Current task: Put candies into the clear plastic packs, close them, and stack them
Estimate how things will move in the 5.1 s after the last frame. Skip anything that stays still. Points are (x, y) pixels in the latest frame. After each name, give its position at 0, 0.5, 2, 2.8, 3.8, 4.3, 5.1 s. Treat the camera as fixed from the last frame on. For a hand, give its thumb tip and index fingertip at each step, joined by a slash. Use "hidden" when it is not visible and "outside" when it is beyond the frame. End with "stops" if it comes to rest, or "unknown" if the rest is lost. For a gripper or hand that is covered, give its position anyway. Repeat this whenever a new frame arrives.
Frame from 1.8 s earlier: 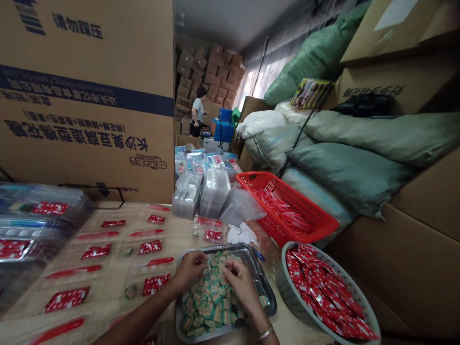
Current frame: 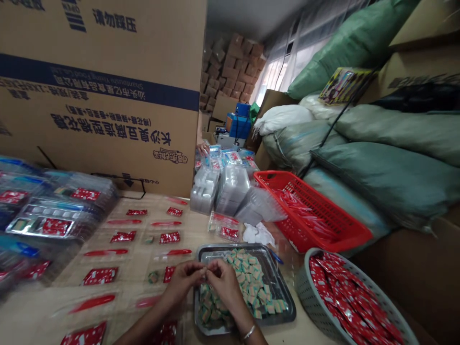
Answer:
small clear packet of green and tan candy: (206, 271) (194, 272) (162, 210) stops
small clear packet of green and tan candy: hidden hidden hidden hidden hidden (236, 276) (225, 281)
left hand: (207, 271)/(206, 269) (194, 270)/(191, 267) (60, 303)/(61, 296) (205, 284)/(206, 293) (217, 281)/(223, 280) (238, 284)/(236, 281) (233, 286)/(228, 277)
right hand: (206, 270)/(205, 272) (201, 278)/(199, 279) (161, 209)/(160, 209) (242, 291)/(237, 293) (249, 267)/(247, 267) (250, 278)/(249, 280) (239, 289)/(237, 287)

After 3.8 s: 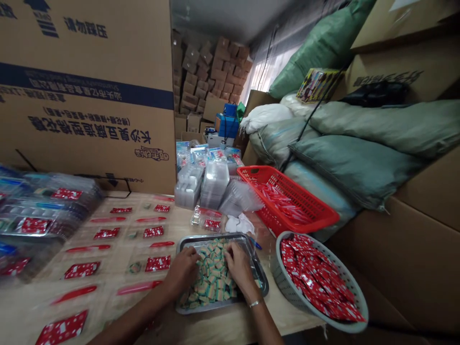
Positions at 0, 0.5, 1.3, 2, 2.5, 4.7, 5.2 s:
small clear packet of green and tan candy: hidden (218, 265) (207, 269) (202, 276) (206, 271) hidden (108, 211)
left hand: (196, 267)/(203, 266) (214, 267)/(212, 265) (207, 268)/(205, 262) (202, 280)/(199, 274) (205, 271)/(199, 270) unknown
right hand: (226, 253)/(225, 253) (224, 260)/(225, 263) (212, 269)/(212, 270) (222, 265)/(216, 267) (219, 262)/(218, 266) (106, 212)/(101, 216) (112, 211)/(106, 212)

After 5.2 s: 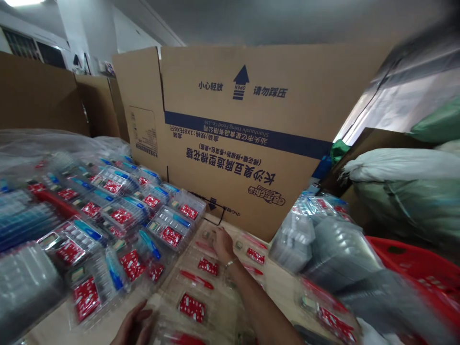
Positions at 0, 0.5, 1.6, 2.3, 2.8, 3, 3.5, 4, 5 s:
right hand: (217, 238)/(211, 236) outside outside outside outside outside outside outside outside

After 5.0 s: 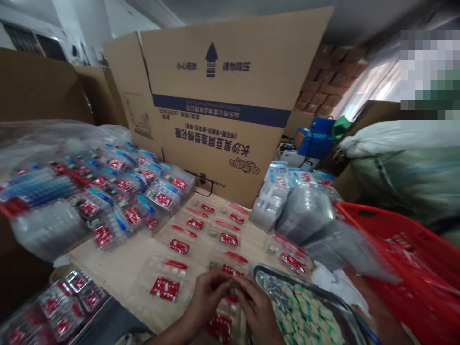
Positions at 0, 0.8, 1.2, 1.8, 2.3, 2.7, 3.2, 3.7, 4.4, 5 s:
small clear packet of green and tan candy: (233, 286) (179, 214) stops
small clear packet of green and tan candy: hidden hidden hidden hidden (277, 284) (276, 292) (281, 291) (303, 305) (304, 315) (297, 319)
left hand: (233, 284)/(233, 282) (134, 259)/(130, 251) (156, 250)/(149, 239) (269, 294)/(272, 300) (265, 289)/(269, 291) (263, 295)/(270, 292) (274, 289)/(272, 277) (298, 306)/(293, 298) (311, 326)/(301, 322) (305, 314)/(289, 306)
right hand: (236, 291)/(228, 281) (181, 217)/(178, 217) unknown

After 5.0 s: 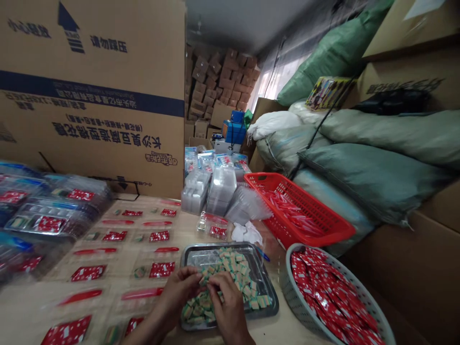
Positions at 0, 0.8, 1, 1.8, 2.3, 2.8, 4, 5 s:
small clear packet of green and tan candy: (205, 281) (205, 283) (204, 279) (189, 275) (106, 298) (48, 285) (60, 277) (60, 277)
left hand: (206, 274)/(200, 274) (207, 287)/(205, 284) (205, 284)/(203, 282) (189, 279)/(189, 277) (97, 302)/(106, 300) (43, 304)/(45, 279) (189, 274)/(193, 275) (205, 287)/(209, 285)
right hand: (213, 284)/(206, 288) (210, 291)/(200, 282) (210, 287)/(201, 284) (192, 279)/(190, 275) (108, 300)/(103, 299) (55, 279)/(45, 285) (223, 272)/(219, 272) (210, 288)/(209, 289)

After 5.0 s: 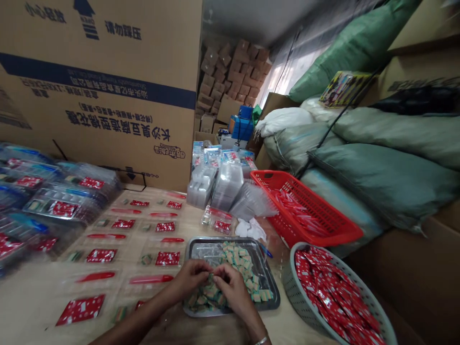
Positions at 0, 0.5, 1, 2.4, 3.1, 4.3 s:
small clear packet of green and tan candy: (212, 273) (207, 273) (197, 268) (69, 289) hidden hidden
clear plastic pack with red sachet and red utensil: (83, 301) (83, 301) (83, 301) (83, 301) (81, 303) (82, 311)
clear plastic pack with red sachet and red utensil: (144, 301) (144, 301) (144, 301) (144, 301) (144, 301) (137, 317)
left hand: (210, 277)/(213, 276) (212, 277)/(210, 276) (200, 275)/(196, 269) (25, 321)/(27, 303) (23, 325)/(32, 309) (38, 319)/(34, 325)
right hand: (214, 278)/(213, 280) (208, 273)/(208, 276) (216, 268)/(211, 271) (76, 294)/(70, 298) (34, 316)/(25, 325) (139, 340)/(139, 293)

